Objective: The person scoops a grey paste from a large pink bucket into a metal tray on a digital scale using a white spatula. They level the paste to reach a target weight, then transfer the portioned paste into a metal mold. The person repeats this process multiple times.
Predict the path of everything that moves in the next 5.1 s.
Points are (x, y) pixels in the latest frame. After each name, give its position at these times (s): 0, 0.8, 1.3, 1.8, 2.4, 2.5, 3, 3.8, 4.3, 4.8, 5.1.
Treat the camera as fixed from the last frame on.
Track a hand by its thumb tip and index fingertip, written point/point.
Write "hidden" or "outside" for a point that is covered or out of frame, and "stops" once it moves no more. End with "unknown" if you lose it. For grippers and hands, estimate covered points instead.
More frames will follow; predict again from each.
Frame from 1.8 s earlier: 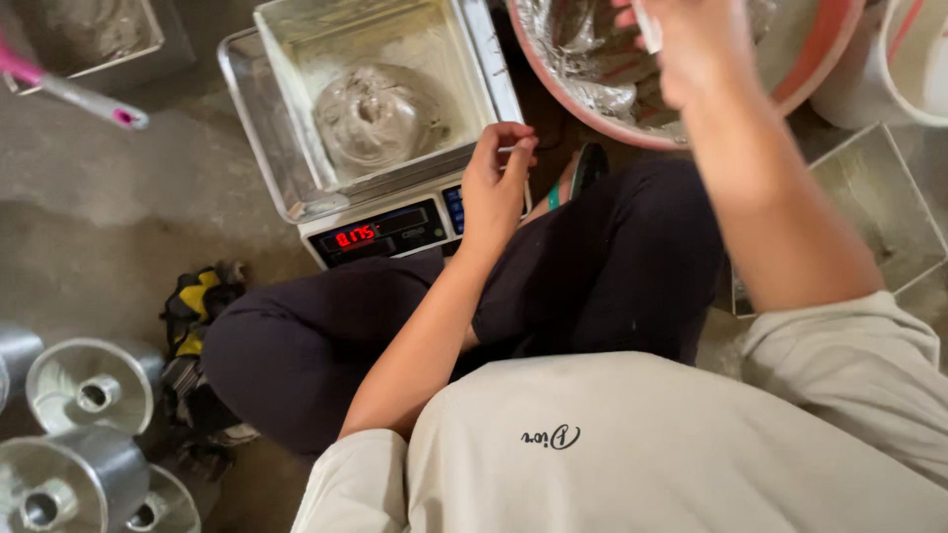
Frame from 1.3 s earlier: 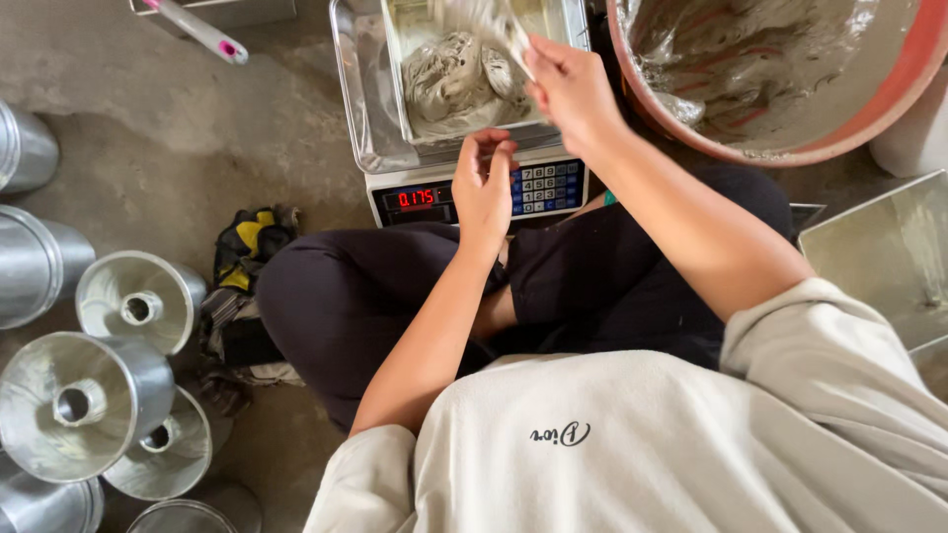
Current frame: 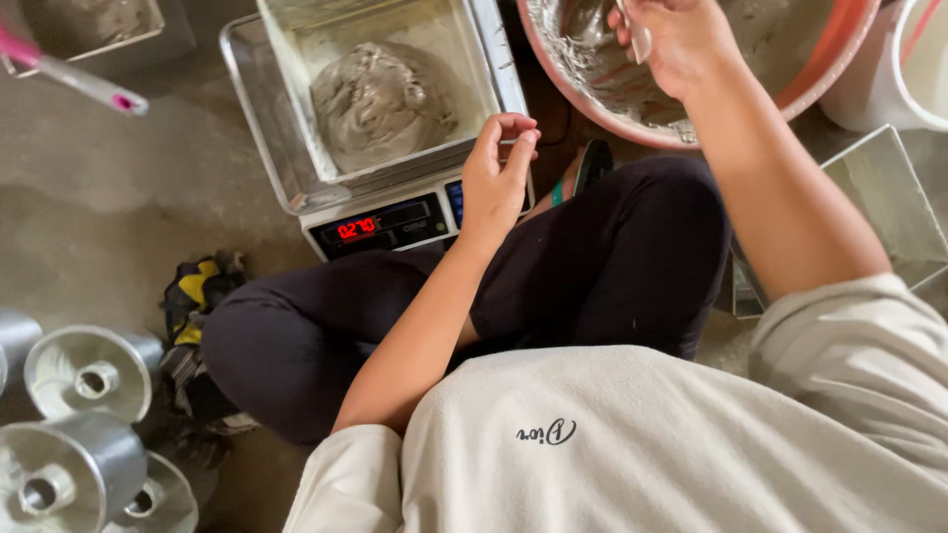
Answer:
white spatula: (630, 22) (699, 30) (732, 33) (717, 28) (700, 22) (629, 57) (614, 61) (478, 76) (502, 112) (514, 95) (496, 76)
left hand: (531, 133)/(532, 125) (456, 113)/(458, 103) (581, 124)/(579, 118) (573, 126)/(570, 121) (587, 121)/(585, 115) (594, 116)/(592, 111) (599, 103)/(597, 95) (486, 188)/(485, 181) (467, 197)/(466, 188) (479, 208)/(477, 199) (462, 209)/(462, 203)
right hand: outside outside (768, 66)/(772, 63) (719, 13)/(714, 10) (756, 46)/(740, 36) (712, 58)/(699, 57) (639, 73)/(632, 73) (512, 88)/(506, 69) (492, 62)/(518, 75) (507, 66)/(506, 78) (509, 92)/(497, 76)

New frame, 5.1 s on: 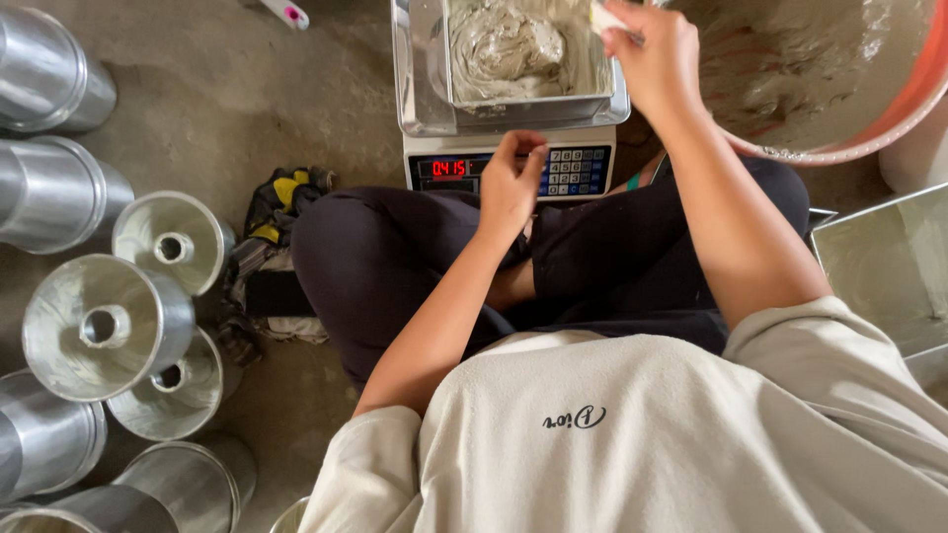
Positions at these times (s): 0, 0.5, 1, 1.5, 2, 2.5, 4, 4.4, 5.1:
white spatula: (600, 15) (541, 61) (813, 22) (804, 53) outside (535, 43) (51, 349) (48, 314) (63, 293)
left hand: (541, 147)/(540, 142) (529, 132)/(527, 127) (580, 117)/(580, 112) (600, 128)/(598, 122) (544, 115)/(543, 109) (416, 121)/(416, 114) (16, 409)/outside (38, 381)/(17, 384) (62, 353)/(45, 353)
right hand: (609, 32)/(601, 15) (573, 68)/(569, 66) outside/(825, 14) (832, 75)/(834, 85) (729, 29)/(749, 2) (551, 53)/(557, 41) (53, 344)/(43, 338) (69, 319)/(61, 306) (93, 302)/(86, 287)

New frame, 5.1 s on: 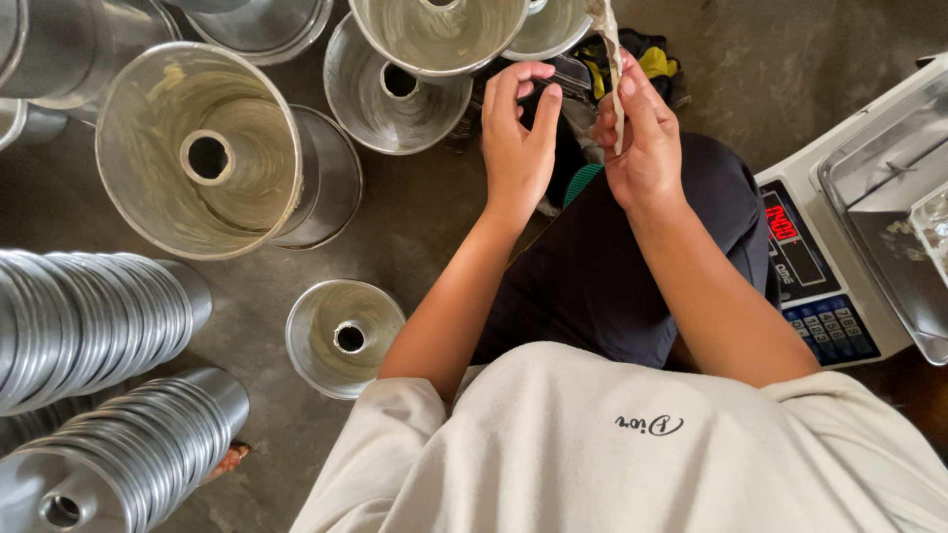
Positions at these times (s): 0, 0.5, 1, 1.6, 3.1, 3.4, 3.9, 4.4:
white spatula: (610, 37) (747, 45) outside outside outside outside outside outside
square metal pan with grey paste: (933, 230) (933, 230) (933, 230) (933, 230) (933, 230) (933, 230) outside outside
left hand: (556, 91)/(547, 72) (667, 77)/(661, 51) outside outside outside outside outside outside
right hand: (628, 82)/(614, 48) (770, 71)/(754, 28) outside outside outside outside outside outside

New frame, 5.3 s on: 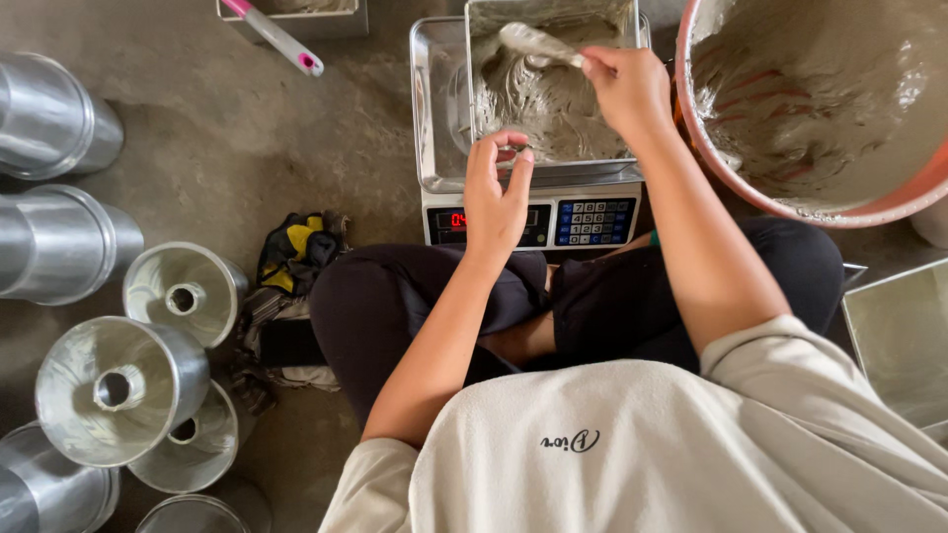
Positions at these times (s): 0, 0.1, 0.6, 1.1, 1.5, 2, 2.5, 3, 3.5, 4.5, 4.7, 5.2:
white spatula: (548, 47) (537, 55) (519, 51) (537, 138) (522, 64) (552, 100) (570, 131) (589, 130) (597, 111) (592, 66) (595, 112) (593, 135)
square metal pan with grey paste: (554, 86) (549, 86) (551, 88) (535, 91) (535, 91) (535, 91) (535, 91) (535, 91) (535, 91) (535, 91) (535, 91) (526, 95)
left hand: (530, 155)/(522, 138) (528, 154)/(521, 139) (517, 157)/(510, 142) (475, 154)/(466, 138) (476, 156)/(466, 141) (482, 157)/(473, 142) (494, 157)/(485, 142) (510, 160)/(503, 144) (515, 162)/(507, 146) (527, 163)/(519, 147) (524, 162)/(515, 148) (535, 168)/(527, 151)
right hand: (580, 71)/(579, 62) (567, 70)/(568, 56) (543, 64)/(543, 47) (568, 139)/(558, 125) (552, 76)/(547, 59) (583, 102)/(571, 88) (598, 124)/(592, 118) (616, 125)/(607, 122) (628, 114)/(618, 109) (616, 73)/(616, 62) (617, 120)/(615, 113) (619, 129)/(621, 129)

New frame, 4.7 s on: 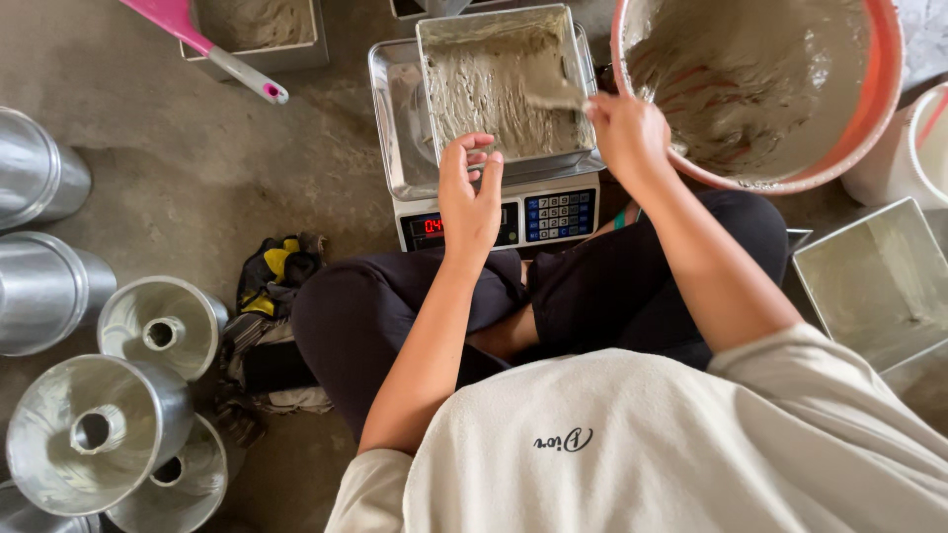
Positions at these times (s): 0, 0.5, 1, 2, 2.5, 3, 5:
white spatula: (567, 101) (566, 124) (577, 104) (586, 125) hidden hidden (604, 99)
square metal pan with grey paste: (504, 86) (495, 86) (502, 83) (505, 127) hidden hidden hidden
left hand: (498, 155)/(488, 141) (510, 161)/(500, 144) (505, 160)/(497, 145) (500, 161)/(490, 147) (506, 162)/(494, 185) (551, 185)/(534, 167) unknown
right hand: (589, 108)/(587, 101) (592, 117)/(594, 118) (606, 112)/(609, 103) (602, 122)/(576, 125) unknown

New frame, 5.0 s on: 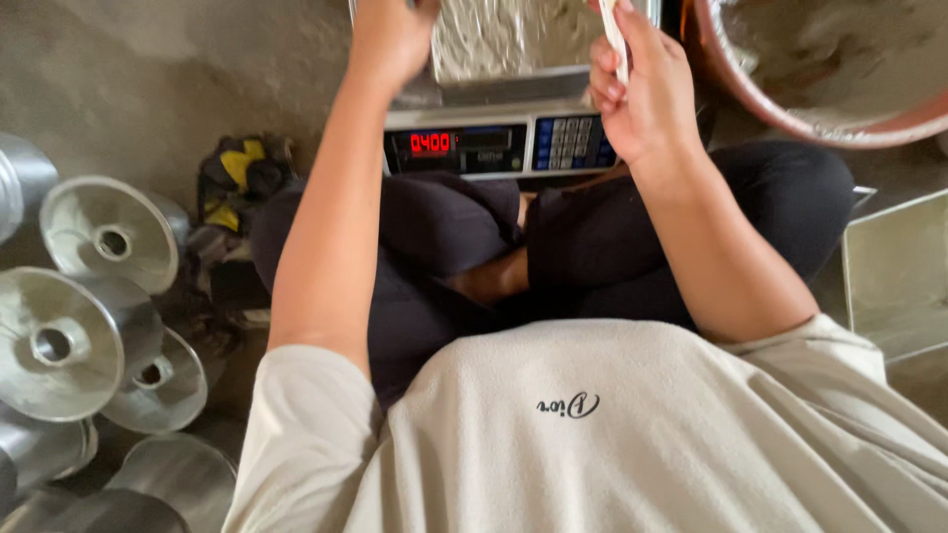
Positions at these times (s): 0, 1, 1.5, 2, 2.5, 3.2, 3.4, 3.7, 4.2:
white spatula: (610, 27) outside outside outside outside outside outside outside outside
empty greased square metal pan: (901, 274) (901, 274) (901, 274) outside outside outside outside outside outside
right hand: (627, 0)/(601, 13) outside outside outside outside outside outside outside outside

